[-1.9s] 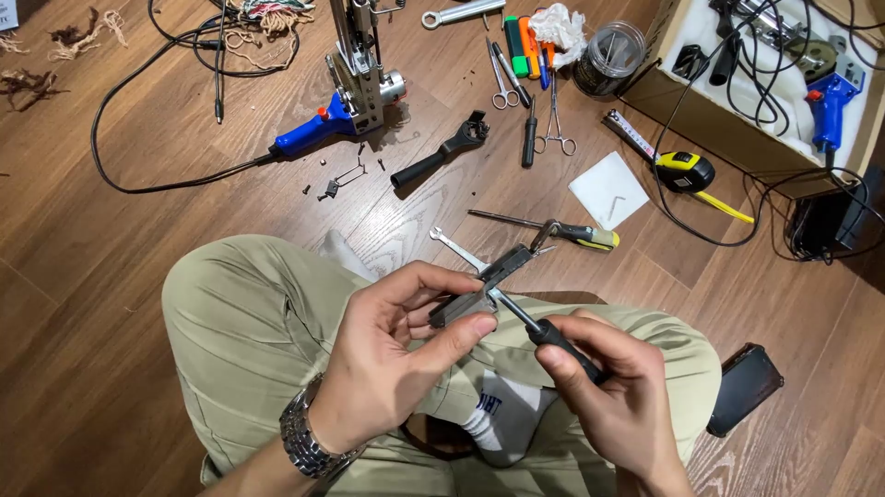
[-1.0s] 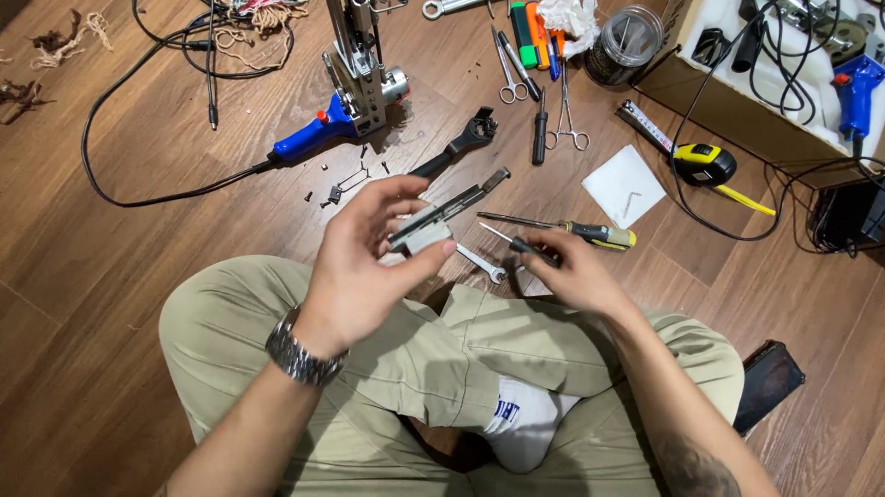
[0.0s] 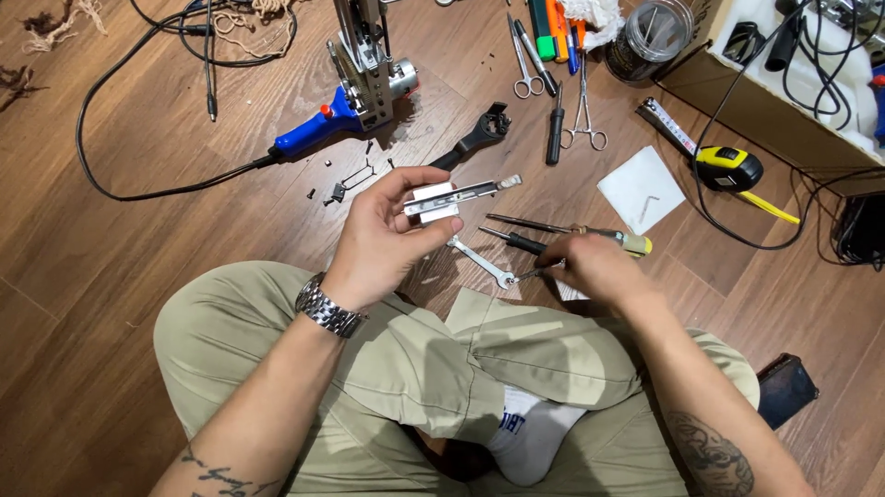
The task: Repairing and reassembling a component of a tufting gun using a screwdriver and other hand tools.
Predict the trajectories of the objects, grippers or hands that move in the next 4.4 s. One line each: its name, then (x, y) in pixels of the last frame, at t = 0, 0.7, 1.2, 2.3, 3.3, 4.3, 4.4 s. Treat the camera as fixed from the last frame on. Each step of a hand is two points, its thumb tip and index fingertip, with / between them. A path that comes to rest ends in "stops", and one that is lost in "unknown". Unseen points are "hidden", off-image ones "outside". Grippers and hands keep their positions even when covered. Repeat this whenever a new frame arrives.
grey metal slider block with hooked arm: (448, 200) (456, 209) (469, 233) (466, 236) (480, 255) (484, 266) (487, 267)
thin pointed metal blade: (536, 271) (550, 200) (480, 224) (484, 232) (542, 246) (528, 260) (528, 262)
left hand: (455, 227)/(442, 177) (463, 240)/(450, 185) (474, 256)/(474, 222) (473, 269)/(474, 217) (466, 280)/(465, 247) (472, 296)/(477, 249) (475, 297)/(478, 254)
right hand: (552, 271)/(544, 265) (564, 219)/(549, 208) (529, 234)/(508, 222) (529, 255)/(518, 236) (565, 261)/(570, 225) (524, 285)/(536, 224) (518, 284)/(531, 224)

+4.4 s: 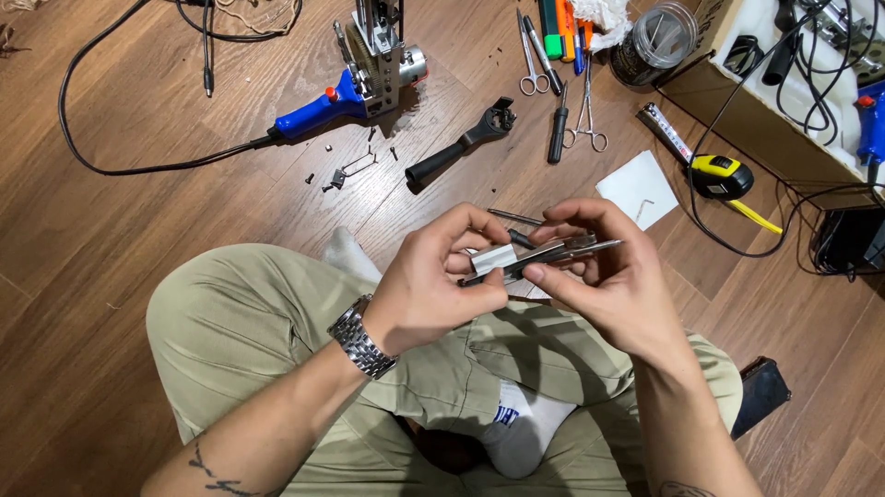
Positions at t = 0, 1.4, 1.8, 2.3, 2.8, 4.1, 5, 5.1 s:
grey metal slider block with hooked arm: (506, 258) (523, 257) (508, 264) (529, 274) (551, 288) (531, 272) (485, 231) (486, 226)
thin pointed metal blade: (564, 254) (583, 247) (570, 258) (580, 283) (590, 300) (592, 266) hidden hidden
left hand: (494, 287)/(499, 245) (500, 302)/(519, 245) (497, 288)/(499, 257) (509, 293)/(520, 238) (515, 302)/(529, 267) (507, 295)/(515, 252) (476, 225)/(485, 222) (472, 222)/(487, 219)
right hand: (536, 277)/(552, 216) (561, 262)/(579, 218) (542, 276)/(564, 233) (542, 300)/(579, 243) (552, 311)/(595, 251) (623, 262)/(603, 253) (510, 264)/(502, 256) (508, 261)/(509, 246)

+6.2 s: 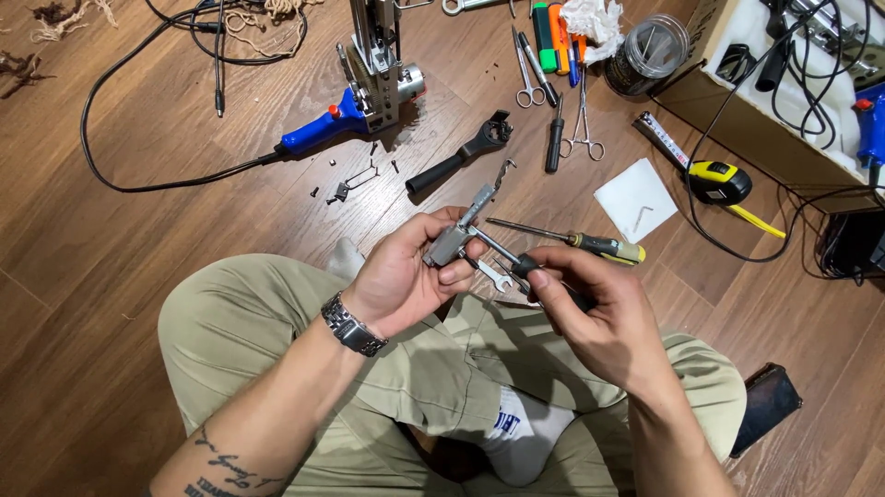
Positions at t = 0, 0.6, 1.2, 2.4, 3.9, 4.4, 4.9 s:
grey metal slider block with hooked arm: (463, 225) (469, 231) (477, 238) (477, 245) stops
left hand: (447, 224)/(470, 215) (454, 216)/(471, 212) (461, 222)/(476, 219) (463, 230)/(481, 228) (467, 228)/(482, 229) (464, 224)/(480, 225) (467, 231)/(484, 231)
right hand: (540, 276)/(522, 258) (536, 273)/(518, 257) (536, 276)/(509, 270) (538, 292)/(530, 261) (520, 290)/(528, 247) (543, 276)/(520, 254) (524, 295)/(523, 254)

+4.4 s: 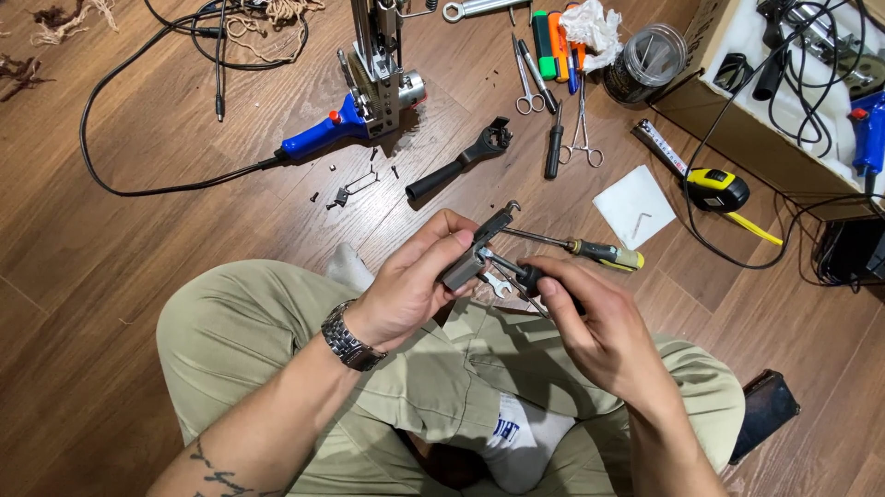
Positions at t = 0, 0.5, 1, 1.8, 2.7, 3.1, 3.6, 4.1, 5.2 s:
grey metal slider block with hooked arm: (476, 251) (479, 255) (476, 253) (484, 258) (501, 259) (506, 263) (496, 267) (468, 252) (472, 255)
black-handled flat screwdriver: (530, 279) (536, 284) (530, 280) (559, 271) (555, 277) (560, 268) (561, 275) (523, 285) (529, 290)
left hand: (467, 233)/(482, 233) (470, 239)/(485, 239) (468, 236)/(483, 236) (472, 243)/(484, 235) (483, 261)/(488, 252) (493, 267)/(496, 253) (483, 258)/(491, 254) (463, 237)/(474, 239) (469, 239)/(478, 239)
right hand: (544, 284)/(521, 262) (525, 303)/(524, 262) (542, 284)/(521, 266) (512, 273)/(509, 256) (505, 269)/(507, 268) (513, 274)/(514, 273) (507, 273)/(515, 271) (544, 280)/(521, 293) (530, 293)/(528, 278)

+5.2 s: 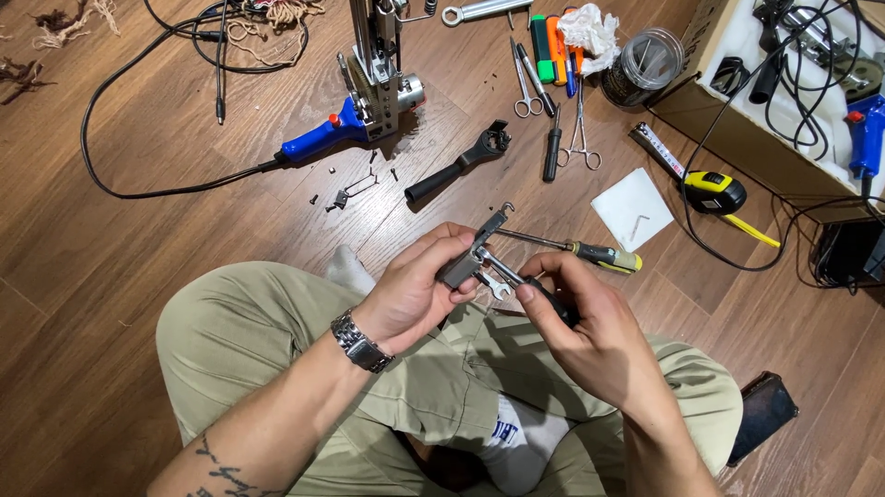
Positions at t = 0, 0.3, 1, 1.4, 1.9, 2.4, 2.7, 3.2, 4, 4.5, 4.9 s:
grey metal slider block with hooked arm: (470, 251) (469, 250) (467, 252) (466, 253) (464, 252) (463, 250) (463, 251) (462, 250) (464, 251) (478, 259) (488, 263)
black-handled flat screwdriver: (527, 286) (527, 285) (522, 285) (525, 285) (527, 285) (525, 283) (525, 284) (526, 283) (532, 277) (549, 277) (547, 272)
left hand: (467, 235)/(475, 235) (466, 234)/(473, 235) (464, 234)/(473, 235) (464, 236)/(474, 235) (461, 237)/(471, 236) (460, 235)/(468, 233) (460, 235)/(469, 231) (460, 233)/(468, 232) (461, 234)/(471, 233) (474, 247)/(483, 242) (481, 257)/(491, 248)
right hand: (528, 289)/(525, 274) (530, 293)/(524, 279) (540, 285)/(513, 286) (538, 286)/(518, 273) (521, 303)/(523, 266) (524, 298)/(523, 266) (521, 303)/(517, 265) (523, 306)/(517, 261) (524, 298)/(518, 257) (498, 272)/(496, 257) (497, 271)/(502, 267)

